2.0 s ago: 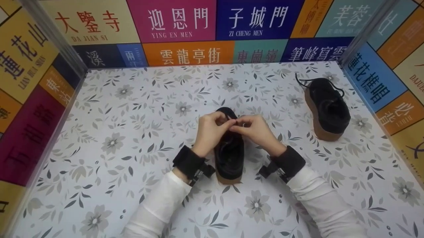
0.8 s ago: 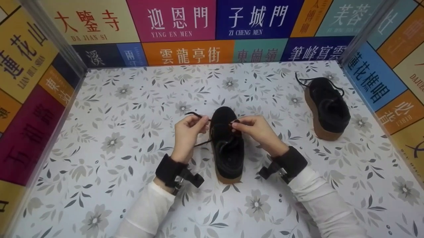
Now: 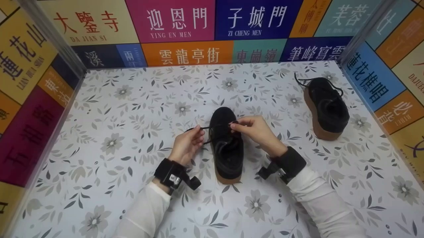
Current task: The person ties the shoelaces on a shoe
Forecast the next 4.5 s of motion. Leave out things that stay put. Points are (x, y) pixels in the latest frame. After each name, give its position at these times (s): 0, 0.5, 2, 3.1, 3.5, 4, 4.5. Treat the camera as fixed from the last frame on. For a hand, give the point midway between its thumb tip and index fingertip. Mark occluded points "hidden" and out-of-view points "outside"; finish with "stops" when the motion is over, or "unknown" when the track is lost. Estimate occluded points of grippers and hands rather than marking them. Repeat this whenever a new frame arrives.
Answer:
left hand: (204, 125) (209, 128) (219, 123) (227, 120) (230, 120) stops

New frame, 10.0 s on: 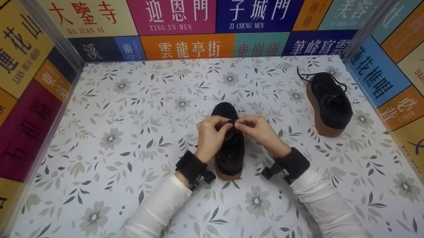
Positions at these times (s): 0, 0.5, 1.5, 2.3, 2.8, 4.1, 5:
left hand: (235, 119) (238, 117) (235, 121) (225, 123) (222, 124) (213, 129) (217, 137)
right hand: (239, 121) (240, 122) (247, 122) (253, 126) (257, 127) (258, 131) (252, 133)

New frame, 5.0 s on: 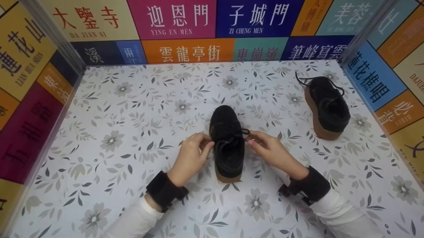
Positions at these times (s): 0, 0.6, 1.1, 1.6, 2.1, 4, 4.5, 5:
black lace-up shoe with brown sole: (227, 143) (228, 144) (227, 144) (224, 142) (207, 130) hidden hidden hidden
left hand: (217, 140) (218, 149) (222, 140) (220, 140) (203, 133) unknown
right hand: (251, 136) (248, 144) (243, 141) (238, 141) (220, 131) (175, 144) (182, 139) (205, 134)

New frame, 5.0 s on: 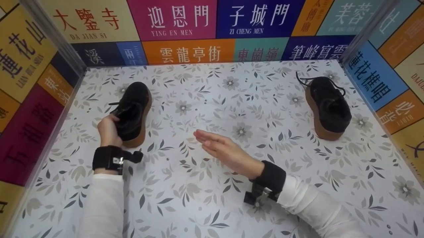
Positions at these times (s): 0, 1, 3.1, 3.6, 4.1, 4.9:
black lace-up shoe with brown sole: (328, 108) (328, 108) hidden hidden (300, 111) (266, 114)
right hand: (206, 135) (337, 96) unknown

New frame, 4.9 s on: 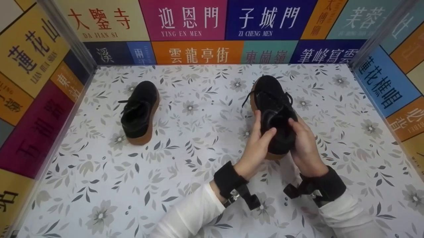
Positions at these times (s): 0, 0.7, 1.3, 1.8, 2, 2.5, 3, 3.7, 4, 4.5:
black lace-up shoe with brown sole: (274, 116) (234, 126) (232, 135) (232, 138) stops
left hand: (269, 115) (229, 128) unknown
right hand: (291, 111) (252, 122) (248, 129) (246, 133) (246, 132) (249, 127) (246, 120) (243, 114) (242, 111) (240, 109)

